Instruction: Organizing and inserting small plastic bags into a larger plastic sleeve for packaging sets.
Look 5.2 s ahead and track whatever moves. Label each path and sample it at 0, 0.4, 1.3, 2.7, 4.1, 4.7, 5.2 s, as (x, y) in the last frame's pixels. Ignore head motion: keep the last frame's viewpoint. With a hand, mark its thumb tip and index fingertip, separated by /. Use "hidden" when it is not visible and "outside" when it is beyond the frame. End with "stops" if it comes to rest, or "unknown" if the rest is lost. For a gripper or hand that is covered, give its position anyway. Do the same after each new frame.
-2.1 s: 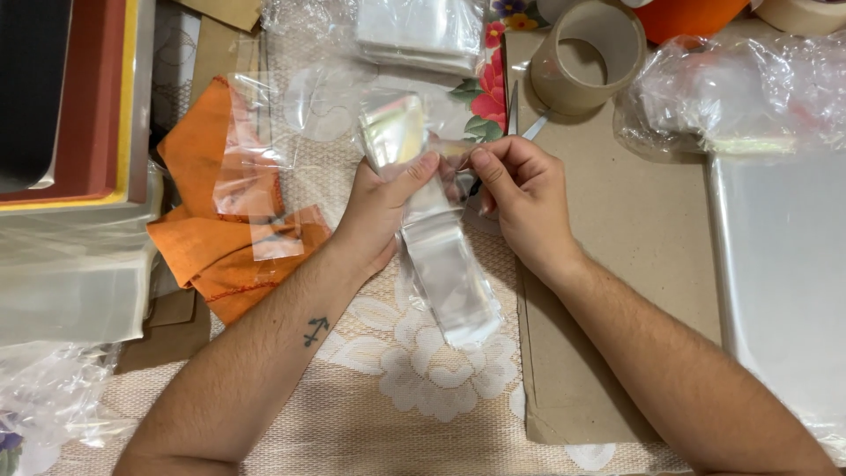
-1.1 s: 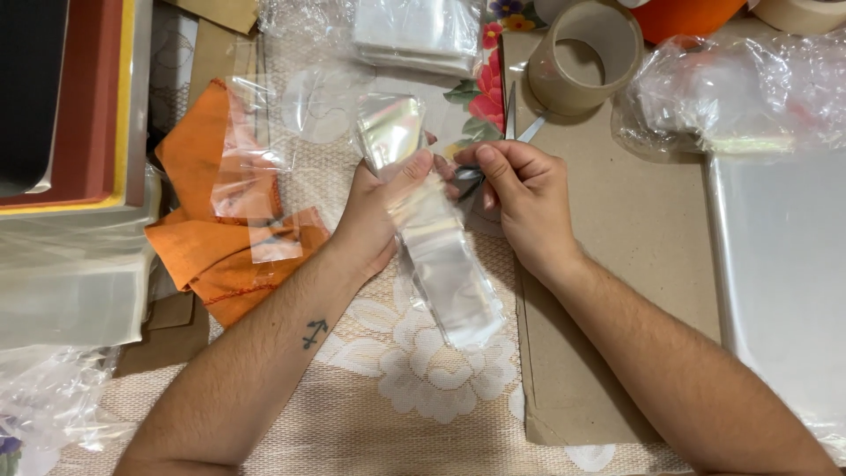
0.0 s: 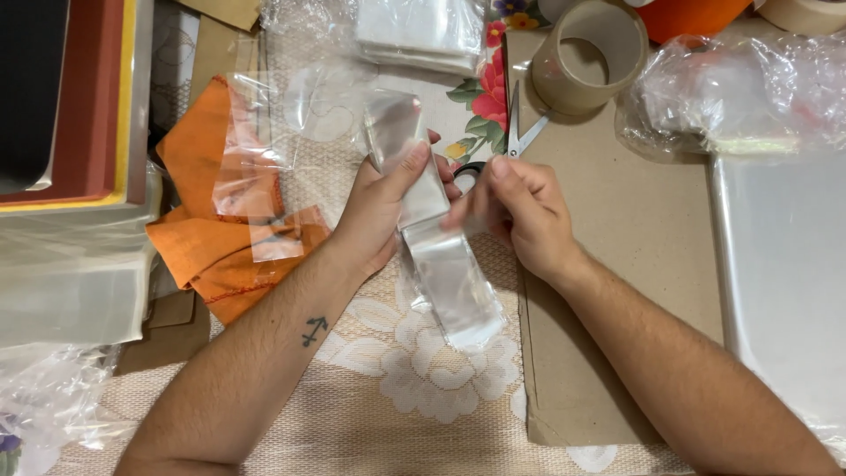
left hand: (425, 145)/(438, 140) (449, 170)/(442, 147) (449, 168)/(442, 146) (472, 184)/(457, 151) (438, 162)/(444, 142) (479, 192)/(459, 153) (465, 177)/(456, 160)
right hand: (493, 157)/(472, 218) (468, 155)/(472, 161) (491, 141)/(473, 185) (452, 148)/(454, 163) (442, 214)/(449, 252) (459, 154)/(464, 162) (494, 132)/(482, 167)

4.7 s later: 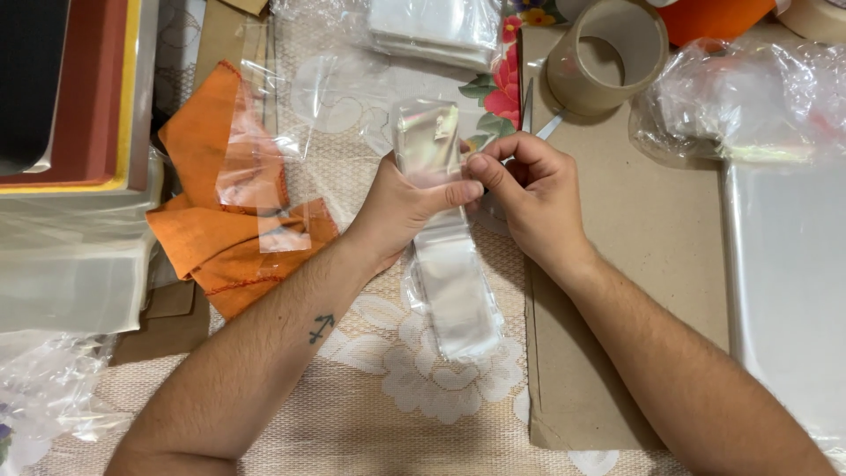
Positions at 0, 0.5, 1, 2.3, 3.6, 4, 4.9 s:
left hand: (492, 191)/(470, 150) (477, 175)/(467, 158) (450, 148)/(456, 142) (489, 204)/(471, 158) (464, 170)/(463, 154) (492, 198)/(475, 157) (491, 192)/(474, 153)
right hand: (472, 152)/(477, 159) (509, 130)/(495, 165) (494, 152)/(477, 183) (466, 157)/(478, 159) (544, 129)/(484, 189) (467, 155)/(478, 160) (474, 155)/(477, 171)

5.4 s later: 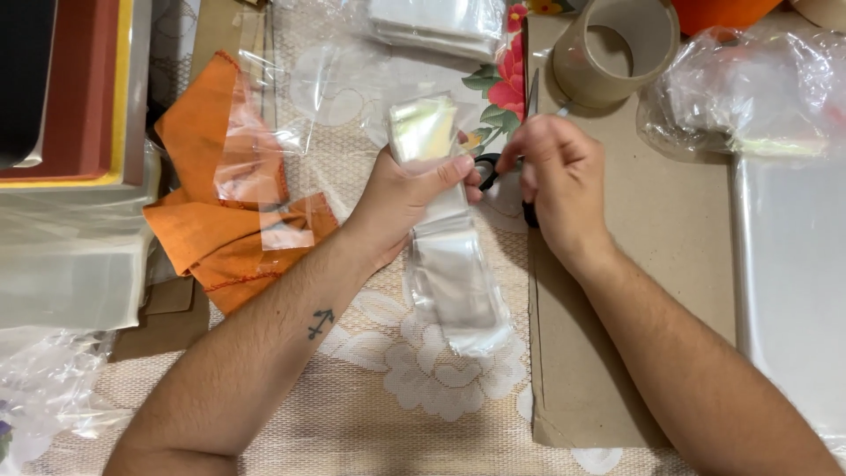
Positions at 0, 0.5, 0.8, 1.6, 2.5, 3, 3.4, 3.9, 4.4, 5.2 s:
left hand: (473, 163)/(466, 146) (444, 129)/(461, 133) (474, 164)/(468, 143) (473, 161)/(470, 145) (496, 182)/(480, 142) (453, 145)/(464, 142) (496, 200)/(483, 163) (481, 168)/(465, 143) (472, 159)/(465, 149) (443, 132)/(454, 127)
right hand: (532, 117)/(507, 150) (470, 191)/(476, 237) (516, 129)/(501, 163) (517, 129)/(501, 178) (497, 140)/(502, 135) (522, 166)/(481, 232) (459, 149)/(471, 149) (455, 204)/(480, 184) (460, 180)/(493, 143) (456, 230)/(440, 224)

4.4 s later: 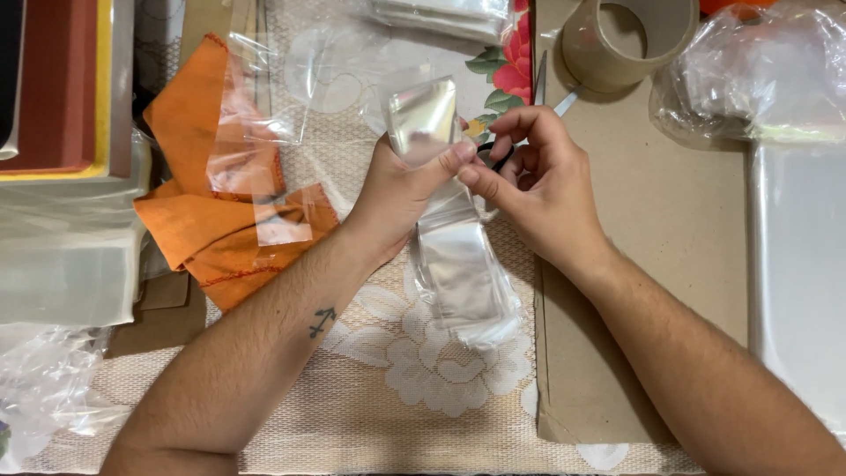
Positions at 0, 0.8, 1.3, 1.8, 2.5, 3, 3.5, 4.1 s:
left hand: (472, 146)/(466, 136) (442, 118)/(454, 113) (475, 150)/(456, 123) (491, 159)/(475, 127) (500, 169)/(480, 131) (450, 128)/(457, 119) (496, 173)/(474, 128) (466, 144)/(463, 126)
right hand: (460, 169)/(495, 129) (456, 222)/(439, 215) (476, 164)/(488, 168) (501, 132)/(494, 146) (472, 150)/(487, 140) (477, 210)/(489, 266) (477, 142)/(487, 140) (551, 116)/(502, 187)

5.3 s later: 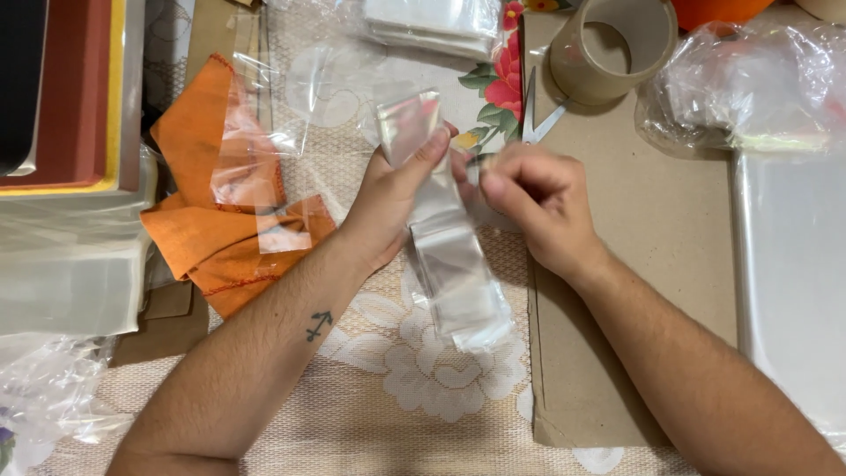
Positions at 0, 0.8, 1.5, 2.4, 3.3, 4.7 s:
left hand: (443, 136)/(452, 135) (490, 179)/(470, 142) (483, 182)/(464, 139) (480, 174)/(465, 139) (473, 175)/(457, 139) (481, 168)/(465, 134)
right hand: (479, 173)/(485, 205) (466, 148)/(468, 153) (486, 137)/(488, 126) (465, 154)/(471, 139) (467, 154)/(478, 139) (479, 136)/(480, 148)

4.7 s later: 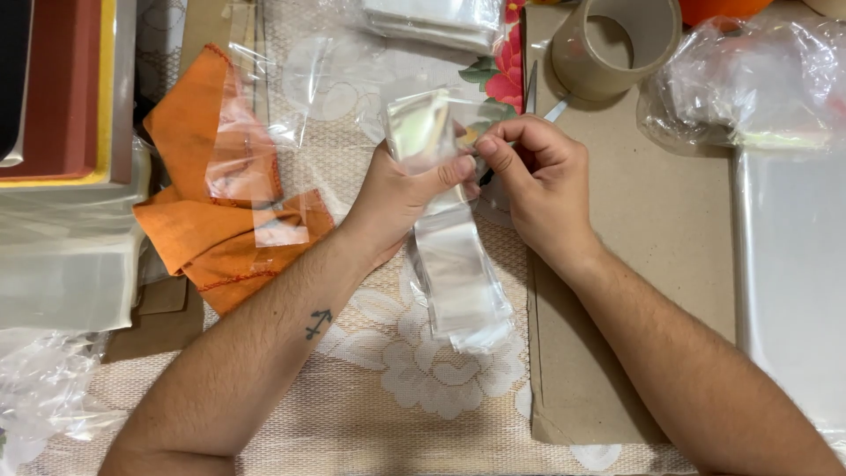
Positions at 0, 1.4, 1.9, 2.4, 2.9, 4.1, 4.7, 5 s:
left hand: (480, 164)/(464, 129) (484, 174)/(466, 135) (457, 146)/(456, 129) (488, 170)/(470, 138) (489, 176)/(473, 144) (467, 148)/(465, 134) (482, 164)/(468, 136) (464, 142)/(464, 126)
right hand: (478, 131)/(480, 143) (470, 149)/(484, 130) (480, 198)/(465, 224) (472, 143)/(474, 152) (511, 122)/(511, 121) (500, 137)/(491, 150) (478, 153)/(491, 136) (497, 145)/(486, 168)

